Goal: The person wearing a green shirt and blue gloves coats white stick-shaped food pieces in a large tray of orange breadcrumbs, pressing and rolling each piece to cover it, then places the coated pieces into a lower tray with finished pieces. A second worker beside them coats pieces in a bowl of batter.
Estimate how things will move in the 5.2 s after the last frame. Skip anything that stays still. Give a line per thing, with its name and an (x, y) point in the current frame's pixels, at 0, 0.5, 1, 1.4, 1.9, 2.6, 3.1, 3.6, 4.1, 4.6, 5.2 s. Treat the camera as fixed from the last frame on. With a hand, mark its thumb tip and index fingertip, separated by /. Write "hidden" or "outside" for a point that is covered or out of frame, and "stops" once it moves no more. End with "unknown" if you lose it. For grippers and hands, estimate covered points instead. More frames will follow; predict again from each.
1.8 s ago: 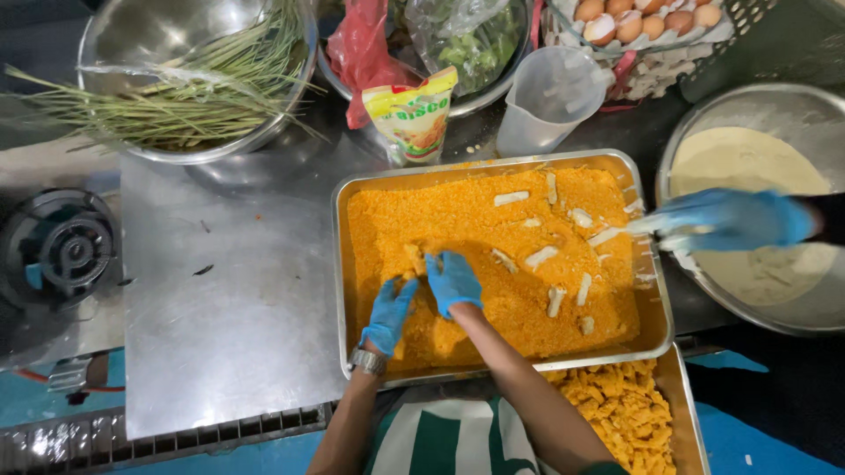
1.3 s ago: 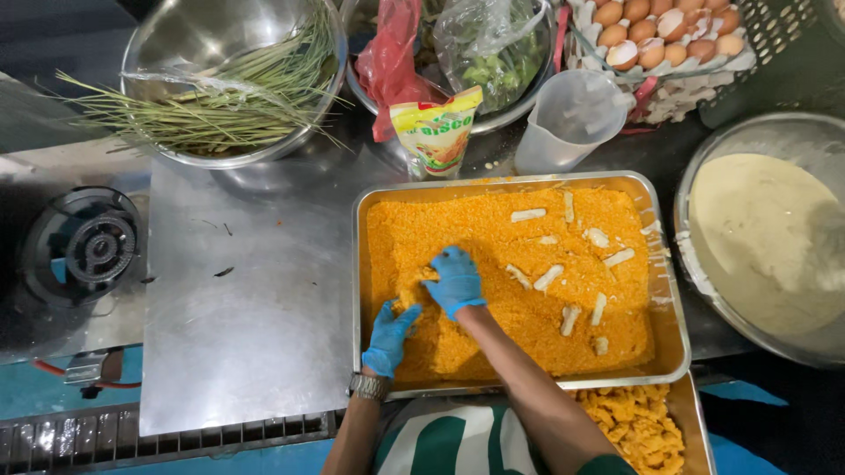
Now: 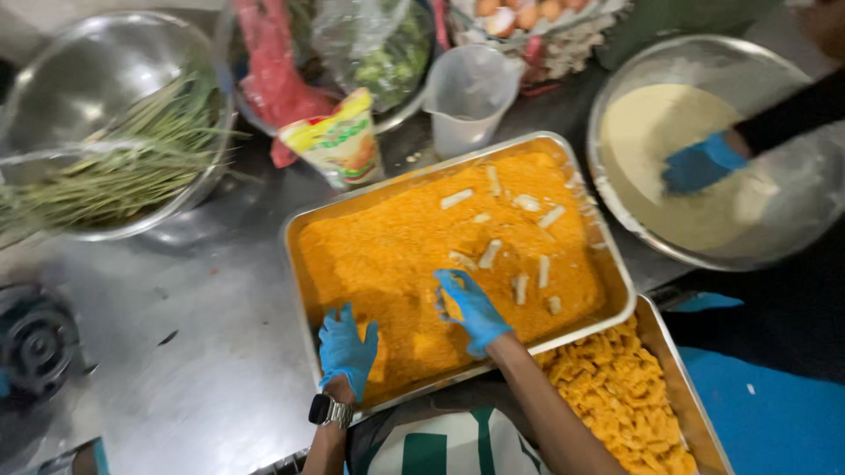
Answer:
left hand: (375, 324)/(346, 305) (439, 277)/(431, 266) (473, 299)/(474, 263) (397, 291)/(396, 267) (400, 299)/(394, 283) (447, 254)/(438, 237) (483, 270)/(469, 235) (405, 303)/(393, 281) (402, 300)/(396, 299) (399, 298)/(394, 282) (408, 236)/(398, 228)
right hand: (447, 277)/(437, 277) (647, 391)/(644, 394) (595, 345)/(601, 333) (425, 298)/(442, 269) (417, 270)/(409, 270) (594, 354)/(588, 341) (627, 365)/(641, 354) (431, 320)/(435, 296) (418, 279)/(424, 272) (409, 287)/(409, 277) (560, 318)/(544, 313)

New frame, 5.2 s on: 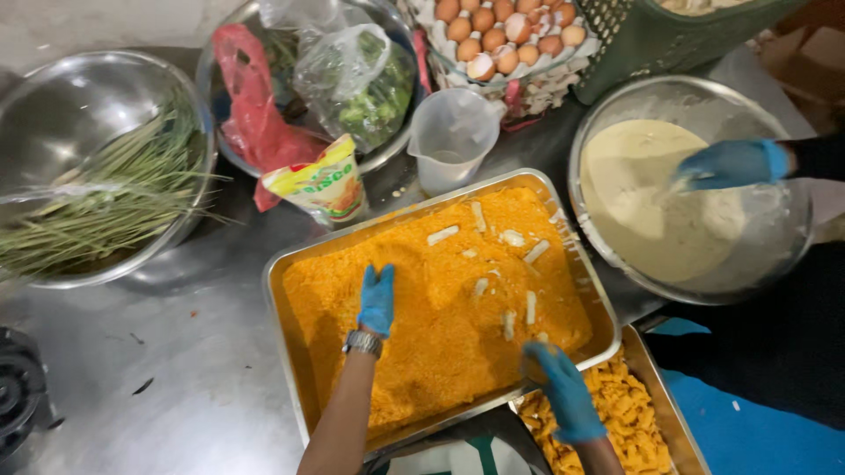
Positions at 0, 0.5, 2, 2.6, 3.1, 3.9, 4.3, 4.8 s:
left hand: (393, 271)/(383, 262) (452, 260)/(447, 231) (341, 336)/(352, 319) (389, 331)/(375, 320) (392, 346)/(389, 332) (430, 355)/(416, 329) (391, 345)/(386, 326) (388, 344)/(384, 325)
right hand: (547, 356)/(530, 350) (619, 412)/(627, 411) (385, 309)/(391, 303) (432, 333)/(444, 316) (418, 327)/(419, 316) (498, 335)/(508, 311) (411, 330)/(426, 302) (413, 320)/(419, 306)

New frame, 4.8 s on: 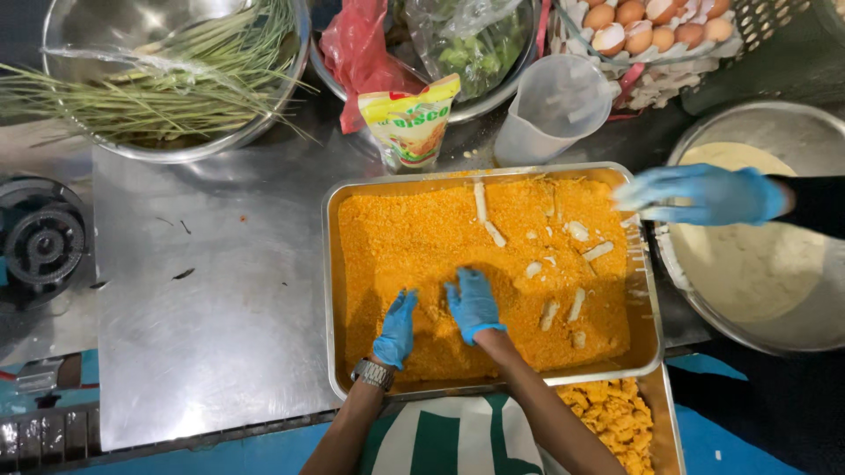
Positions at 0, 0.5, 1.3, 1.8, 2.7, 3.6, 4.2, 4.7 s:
left hand: (415, 300)/(415, 281) (395, 284)/(379, 270) (472, 270)/(454, 245) (420, 276)/(420, 261) (414, 275)/(404, 261) (473, 214)/(462, 201) (425, 205)/(445, 216) (397, 280)/(405, 263)
right hand: (448, 284)/(456, 272) (462, 294)/(462, 285) (641, 397)/(659, 396) (448, 263)/(466, 237) (460, 292)/(463, 276) (593, 402)/(599, 388) (434, 225)/(462, 209) (443, 291)/(454, 274)

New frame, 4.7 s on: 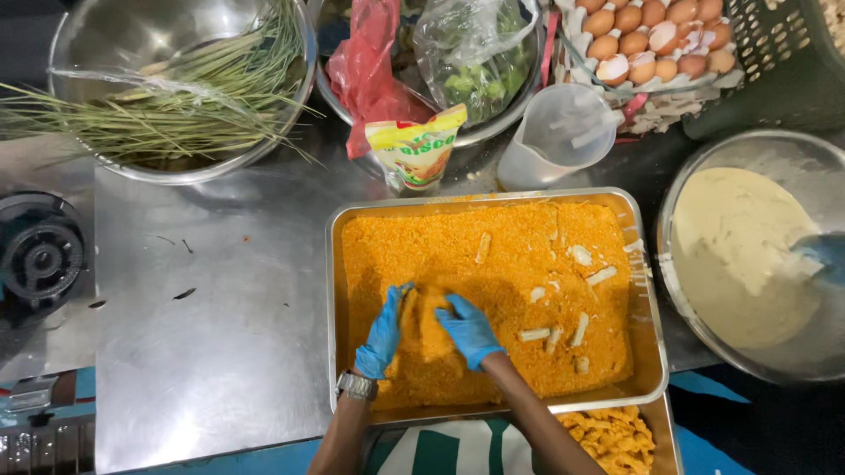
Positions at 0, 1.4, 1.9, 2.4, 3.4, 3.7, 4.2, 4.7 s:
left hand: (397, 301)/(406, 283) (458, 314)/(451, 276) (400, 290)/(402, 273) (408, 311)/(411, 272) (476, 340)/(465, 311) (513, 380)/(512, 327) (447, 376)/(442, 335) (407, 314)/(422, 304)
right hand: (443, 311)/(455, 294) (546, 332)/(559, 317) (433, 284)/(438, 267) (430, 292)/(440, 281) (622, 438)/(625, 435) (620, 420)/(646, 418) (526, 350)/(523, 332) (462, 312)/(467, 292)

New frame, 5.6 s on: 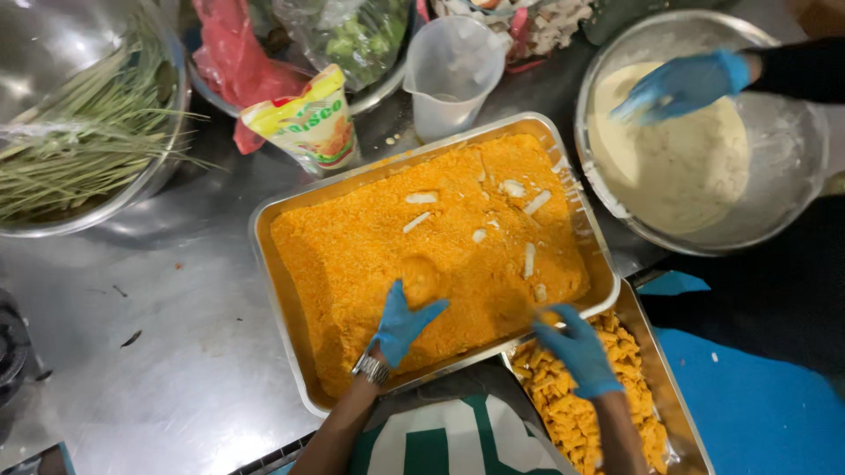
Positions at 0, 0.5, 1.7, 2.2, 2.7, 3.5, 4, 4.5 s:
left hand: (441, 305)/(405, 277) (462, 312)/(441, 268) (462, 233)/(460, 222) (402, 278)/(401, 259) (389, 288)/(392, 268) (389, 284)/(376, 275) (445, 266)/(434, 242) (430, 304)/(423, 280)
right hand: (539, 330)/(539, 319) (571, 341)/(581, 330) (474, 248)/(492, 237) (443, 269)/(460, 252) (428, 283)/(435, 272) (441, 293)/(447, 276) (580, 352)/(580, 333) (492, 317)/(492, 299)

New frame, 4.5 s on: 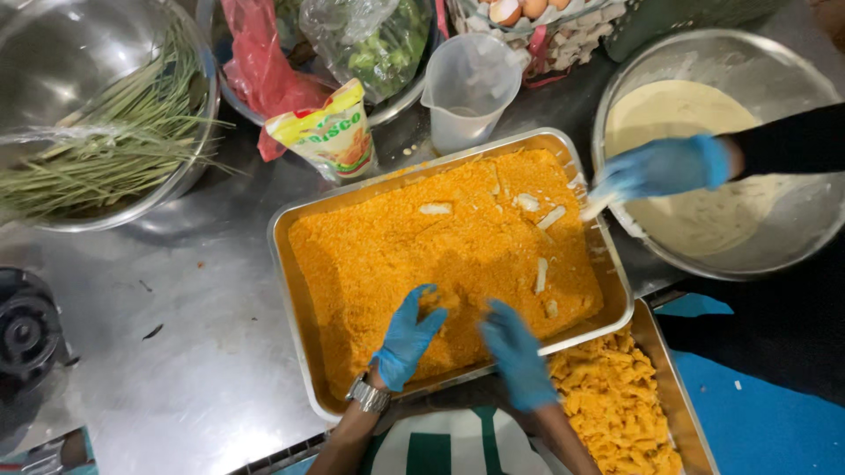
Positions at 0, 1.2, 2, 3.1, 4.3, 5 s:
left hand: (439, 314)/(434, 290) (432, 265)/(419, 246) (406, 208)/(391, 196) (392, 293)/(394, 272) (394, 307)/(371, 291) (430, 276)/(413, 256)
right hand: (501, 331)/(502, 312) (608, 367)/(625, 356) (478, 307)/(481, 295) (412, 296)/(417, 272) (429, 311)/(435, 294) (603, 381)/(603, 379)

